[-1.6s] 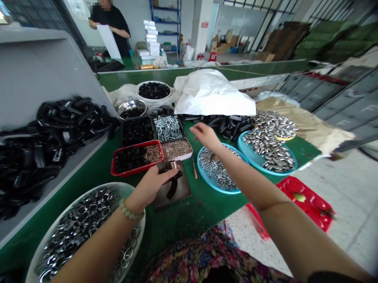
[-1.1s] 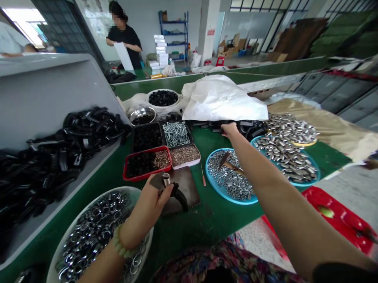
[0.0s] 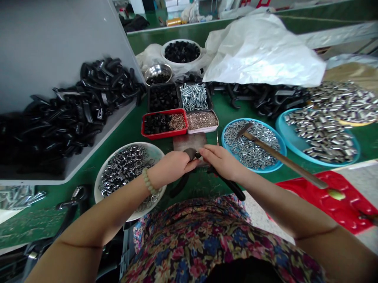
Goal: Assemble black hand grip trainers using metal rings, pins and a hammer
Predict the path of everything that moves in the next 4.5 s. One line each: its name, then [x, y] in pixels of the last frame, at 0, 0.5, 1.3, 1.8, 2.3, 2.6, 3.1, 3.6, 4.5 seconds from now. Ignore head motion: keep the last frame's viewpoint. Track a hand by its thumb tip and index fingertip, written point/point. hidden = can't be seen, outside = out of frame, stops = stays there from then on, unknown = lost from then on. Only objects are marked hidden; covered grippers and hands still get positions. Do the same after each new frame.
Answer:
wooden-handled hammer: [276, 155] [276, 155] [276, 155] [276, 155] [276, 155] [271, 154] [233, 141] [198, 144] [258, 153]
black grip handle with metal sleeve: [182, 178] [178, 152] [183, 159] [183, 159] [187, 158] [189, 158] [193, 158] [191, 155] [185, 159]
black hooked grip handle: [227, 182] [184, 149] [186, 147] [186, 147] [194, 146] [196, 146] [197, 145] [189, 147] [199, 160]
left hand: [199, 161]/[190, 162] [184, 154]/[186, 147] [176, 115]/[174, 117] [178, 117]/[178, 116] [188, 149]/[190, 148] [190, 151]/[190, 151] [191, 151]/[188, 155] [188, 157]/[184, 136] [193, 131]/[188, 131]
right hand: [197, 148]/[207, 160] [184, 119]/[185, 125] [181, 113]/[180, 113] [202, 146]/[204, 149] [214, 146]/[210, 140] [249, 138]/[253, 134] [229, 145]/[226, 140] [203, 151]/[200, 147] [200, 118]/[200, 118]

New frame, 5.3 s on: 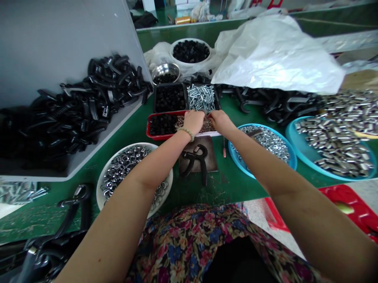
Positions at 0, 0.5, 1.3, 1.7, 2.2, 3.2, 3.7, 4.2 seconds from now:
wooden-handled hammer: [255, 134] [255, 134] [255, 134] [255, 134] [255, 134] [224, 136] [226, 146] [233, 145]
left hand: [204, 115]/[202, 118] [195, 154]/[194, 154] [195, 164]/[194, 161] [195, 164]/[195, 160] [194, 164]/[194, 159] [194, 163]/[194, 160] [189, 144]/[186, 135] [208, 119]/[206, 120]
right hand: [210, 119]/[207, 119] [212, 134]/[206, 133] [199, 145]/[199, 145] [199, 145]/[199, 145] [208, 144]/[202, 141] [217, 149]/[212, 137] [216, 157]/[211, 144] [233, 156]/[231, 145]

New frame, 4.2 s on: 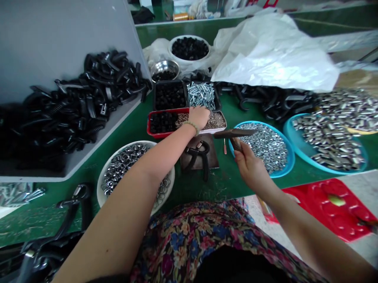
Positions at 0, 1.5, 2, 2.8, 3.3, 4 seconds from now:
wooden-handled hammer: [236, 141] [229, 148] [227, 151] [222, 153] [280, 168] [280, 168]
black grip handle with metal sleeve: [193, 158] [198, 151] [198, 152] [192, 156] [193, 157] [211, 158]
black hooked grip handle: [206, 162] [206, 163] [206, 164] [206, 162] [207, 159] [223, 154]
left hand: [210, 116]/[207, 118] [201, 153]/[197, 153] [200, 160]/[201, 157] [185, 162]/[187, 154] [181, 133]/[179, 130] [182, 128]/[181, 130]
right hand: [236, 152]/[233, 142] [228, 158]/[226, 148] [226, 160]/[222, 150] [224, 160]/[219, 150] [213, 158]/[221, 158] [221, 155]/[221, 150]

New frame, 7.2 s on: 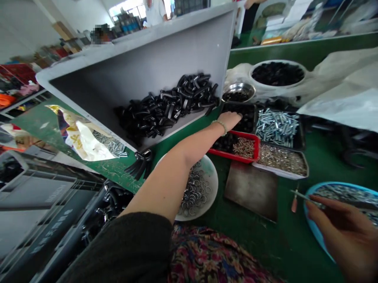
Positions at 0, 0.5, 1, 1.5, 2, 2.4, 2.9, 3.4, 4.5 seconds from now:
silver adjusting screw: hidden [275, 185] [262, 209] [253, 197] [253, 215] outside outside [321, 225] [286, 214]
black adjusting knob: hidden [264, 180] [255, 208] [254, 209] [259, 231] outside outside [328, 245] [304, 233]
small metal ring: hidden hidden hidden hidden [233, 185] [349, 217] [332, 215] [316, 212] [278, 205]
left hand: [238, 121]/[238, 125] [268, 185]/[271, 174] [257, 213]/[261, 207] [204, 172]/[202, 171] [236, 189]/[231, 186] [343, 238]/[347, 231] [349, 243]/[334, 238] [317, 213]/[309, 207] [261, 195]/[282, 202]

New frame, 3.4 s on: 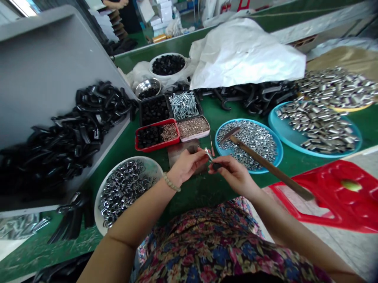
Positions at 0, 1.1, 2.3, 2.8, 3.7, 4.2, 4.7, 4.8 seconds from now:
silver adjusting screw: [210, 157] [188, 166] [184, 167] [185, 171] [190, 164] [186, 159] [180, 161] [182, 160]
black adjusting knob: [216, 166] [197, 170] [190, 171] [193, 174] [198, 168] [193, 161] [184, 168] [186, 168]
black curved grip handle: hidden hidden hidden hidden hidden [74, 163] [139, 175] [157, 173]
small metal ring: [206, 151] [182, 163] [181, 166] [181, 169] [187, 161] [183, 156] stops
left hand: [206, 151]/[204, 150] [172, 164]/[184, 159] [177, 167]/[178, 170] [181, 167]/[185, 170] [177, 169]/[188, 162] [81, 166]/[82, 163] [137, 156]/[138, 151] [162, 161]/[159, 153]
right hand: [218, 168]/[213, 162] [194, 173]/[193, 166] [190, 172]/[190, 167] [193, 174]/[191, 172] [195, 171]/[194, 166] [194, 162]/[194, 157] [190, 172]/[180, 168] [193, 172]/[181, 169]

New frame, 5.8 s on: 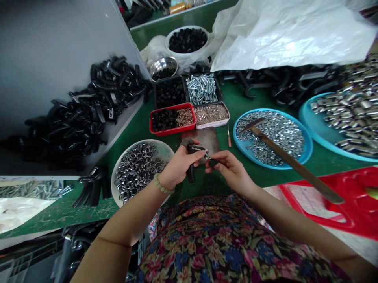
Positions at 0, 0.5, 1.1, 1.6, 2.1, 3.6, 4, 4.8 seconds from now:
wooden-handled hammer: [289, 160] [289, 160] [289, 160] [289, 160] [289, 160] [210, 138] [260, 142] [292, 162]
silver adjusting screw: [207, 158] [217, 169] [203, 165] hidden hidden hidden hidden hidden
black adjusting knob: [213, 164] hidden hidden hidden hidden hidden hidden [211, 137]
black curved grip handle: [192, 161] [200, 162] [191, 161] [199, 150] [200, 148] [200, 147] [197, 139] [202, 143]
left hand: [207, 152]/[199, 144] [212, 171]/[205, 154] [200, 166]/[197, 148] [201, 154]/[204, 141] [199, 155]/[203, 142] [201, 155]/[199, 142] [198, 140]/[205, 138] [210, 140]/[201, 131]
right hand: [215, 165]/[209, 160] [216, 167]/[213, 158] [202, 165]/[203, 156] [182, 116]/[181, 117] [187, 114]/[184, 115] [216, 143]/[213, 138] [260, 139]/[261, 133] [327, 116]/[330, 113]

